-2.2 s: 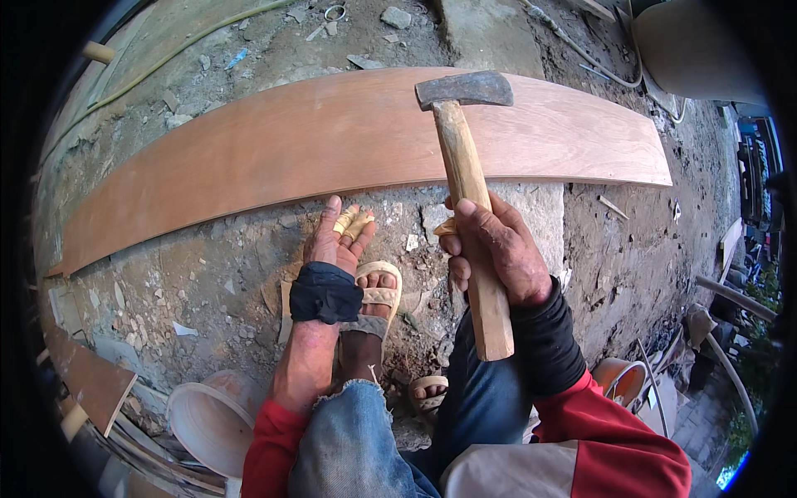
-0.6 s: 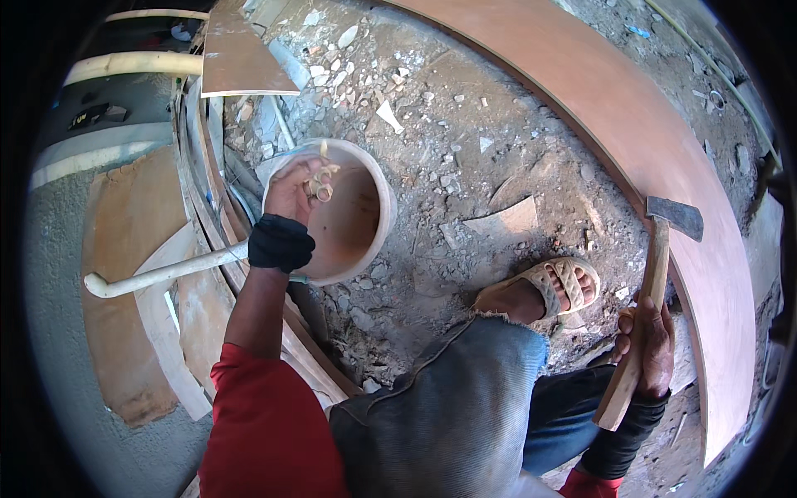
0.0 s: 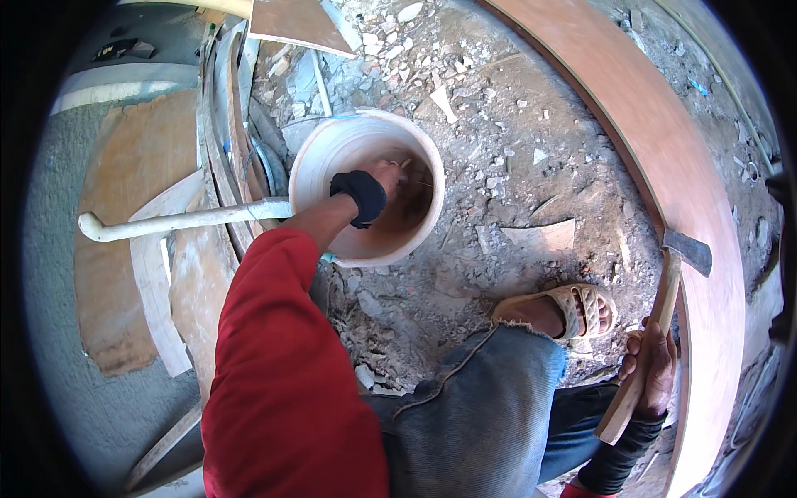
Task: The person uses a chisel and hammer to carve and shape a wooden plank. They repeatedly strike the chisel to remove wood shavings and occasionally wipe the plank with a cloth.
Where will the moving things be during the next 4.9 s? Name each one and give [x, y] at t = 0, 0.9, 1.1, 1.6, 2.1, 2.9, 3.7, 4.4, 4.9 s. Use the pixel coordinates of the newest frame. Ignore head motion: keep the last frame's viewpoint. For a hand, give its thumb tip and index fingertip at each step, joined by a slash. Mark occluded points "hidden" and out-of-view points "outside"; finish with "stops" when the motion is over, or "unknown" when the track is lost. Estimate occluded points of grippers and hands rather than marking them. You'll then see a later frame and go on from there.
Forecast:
wooden-handled hatchet hammer: [660, 314] [660, 311] [660, 312] [661, 312] [660, 314] [660, 317] [660, 346] [668, 349] [667, 335]
left hand: [394, 185]/[402, 178] [380, 173]/[386, 168] [377, 170]/[386, 164] [369, 167]/[388, 159] [376, 160]/[390, 161] [379, 171]/[388, 165] [363, 156]/[367, 145] [386, 182]/[388, 176] [391, 214]/[384, 198]

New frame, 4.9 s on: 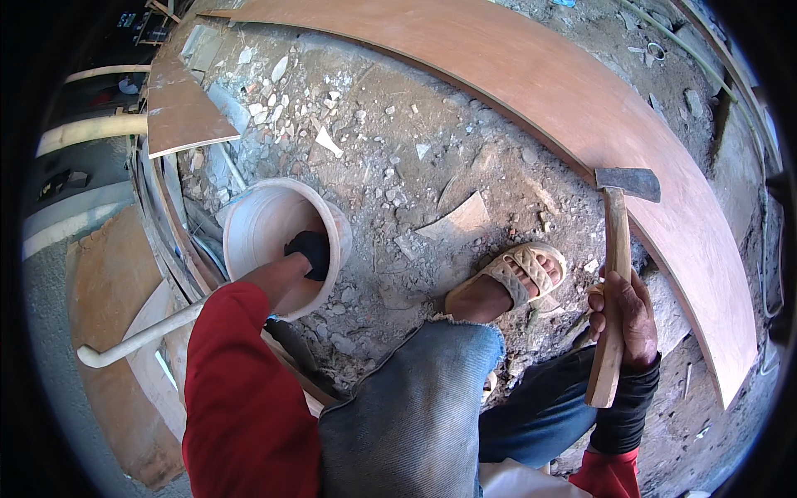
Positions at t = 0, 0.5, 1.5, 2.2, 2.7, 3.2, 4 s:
left hand: [326, 258]/[316, 246] [315, 279]/[321, 264] [298, 229]/[299, 220] [337, 237]/[335, 234] [339, 238]/[335, 234] [286, 216]/[288, 213] [275, 214]/[281, 199]
right hand: [620, 271]/[606, 271] [620, 270]/[606, 272] [617, 263]/[604, 264] [618, 254]/[607, 256] [617, 255]/[606, 256] [617, 257]/[605, 258] [615, 266]/[599, 267]

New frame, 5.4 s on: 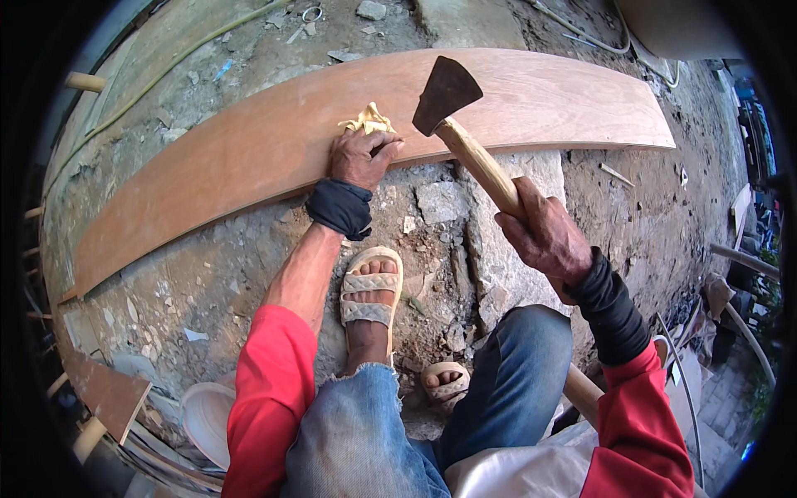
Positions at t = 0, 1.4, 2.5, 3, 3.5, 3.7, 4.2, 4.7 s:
wooden-handled hatchet hammer: [487, 172] [506, 177] [419, 182] [437, 204] [471, 156] [469, 158] [465, 144] [461, 149]
long plywood plank: [349, 115] [349, 115] [303, 130] [306, 130] [317, 127] [313, 128] stops
left hand: [398, 145]/[394, 141] [292, 195]/[294, 194] [242, 202]/[269, 174] [241, 202]/[268, 178] [239, 203]/[264, 176] [239, 205]/[264, 178] stops
right hand: [503, 220]/[516, 200] [518, 223]/[529, 207] [472, 178]/[448, 155] [477, 213]/[465, 187] [490, 196]/[492, 167] [485, 190]/[490, 167] [489, 190]/[494, 165] [484, 192]/[487, 164]

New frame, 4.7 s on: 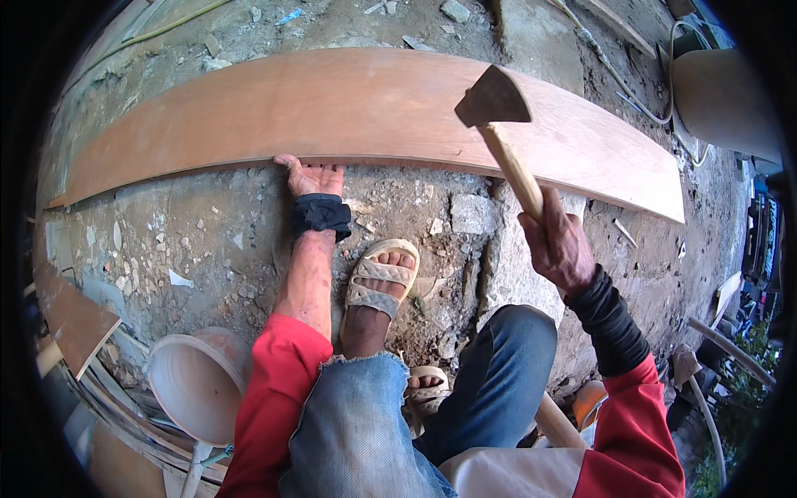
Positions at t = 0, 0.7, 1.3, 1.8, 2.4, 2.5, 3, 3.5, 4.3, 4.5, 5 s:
wooden-handled hatchet hammer: [518, 174] [649, 149] [669, 195] [560, 154] [507, 218] [495, 221] [526, 213] [534, 223] [391, 221] [393, 218] [409, 213]
long plywood plank: [365, 103] [355, 101] [358, 100] [354, 100] [391, 111] [389, 108] [382, 99] [338, 75] stops
left hand: [274, 155]/[303, 142] [274, 157]/[306, 142] [275, 155]/[305, 144] [274, 154]/[307, 145] [234, 151]/[250, 153] [234, 149]/[243, 152] [358, 131]/[359, 139] [302, 206]/[312, 197] [229, 359]/[230, 352] [231, 359]/[233, 349] [230, 355]/[229, 345]
right hand: [527, 219]/[537, 195] [578, 209]/[592, 179] [572, 224]/[580, 191] [535, 215]/[545, 198] [516, 243]/[506, 254] [499, 253]/[493, 266] [532, 234]/[514, 238] [539, 216]/[521, 222] [391, 220]/[393, 229] [391, 218]/[393, 227] [409, 214]/[408, 221]

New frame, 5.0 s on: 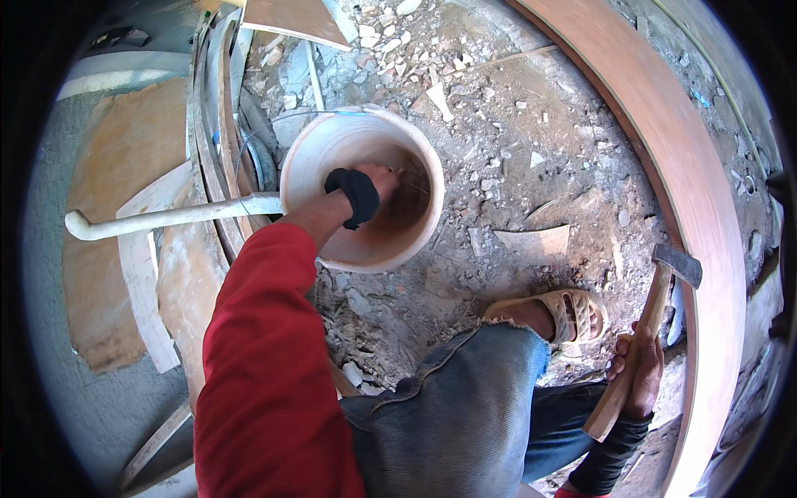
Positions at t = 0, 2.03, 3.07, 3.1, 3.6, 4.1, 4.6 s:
wooden-handled hatchet hammer: [648, 324] [687, 394] [699, 358] [703, 355] [705, 331] [690, 327] [683, 323]
left hand: [389, 189]/[396, 182] [614, 208]/[610, 200] [692, 273]/[692, 266] [691, 273]/[692, 266] [693, 271]/[695, 265] [684, 249]/[687, 244] [686, 262]/[691, 260]
right hand: [650, 327]/[638, 324] [672, 404]/[662, 405] [675, 382]/[679, 386] [677, 379]/[684, 383] [674, 358]/[684, 364] [663, 346]/[670, 354] [657, 342]/[665, 349]

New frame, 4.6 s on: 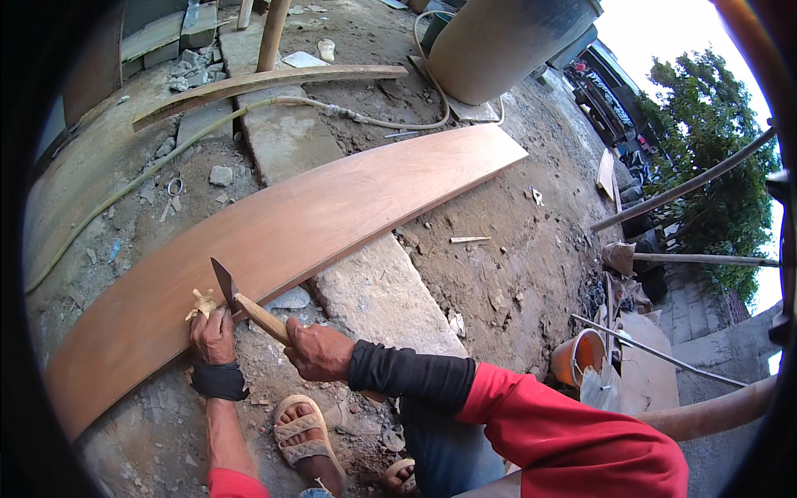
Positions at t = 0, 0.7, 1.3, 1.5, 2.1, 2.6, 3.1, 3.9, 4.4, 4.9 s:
wooden-handled hatchet hammer: [268, 322] [267, 315] [281, 302] [288, 301] [268, 351] [267, 351] [259, 318] [258, 340] [237, 336] [257, 294]
long plywood plank: [261, 239] [261, 239] [157, 326] [153, 332] [157, 323] [154, 325] [157, 322] [148, 333] [145, 333] [159, 318]
left hand: [225, 314]/[222, 308] [178, 334]/[175, 333] [152, 369]/[170, 346] [152, 373]/[165, 334] [151, 371]/[170, 336] [151, 369]/[173, 338] [148, 367]/[170, 334] [139, 374]/[158, 348] [138, 373]/[157, 346] [139, 374]/[160, 355]
right hand: [290, 352]/[299, 333] [294, 347]/[297, 330] [300, 328]/[307, 318] [305, 329]/[315, 324] [313, 331]/[286, 322] [298, 312]/[267, 310] [297, 296]/[273, 289] [300, 317]/[273, 312] [279, 314]/[253, 307] [288, 320]/[275, 295]

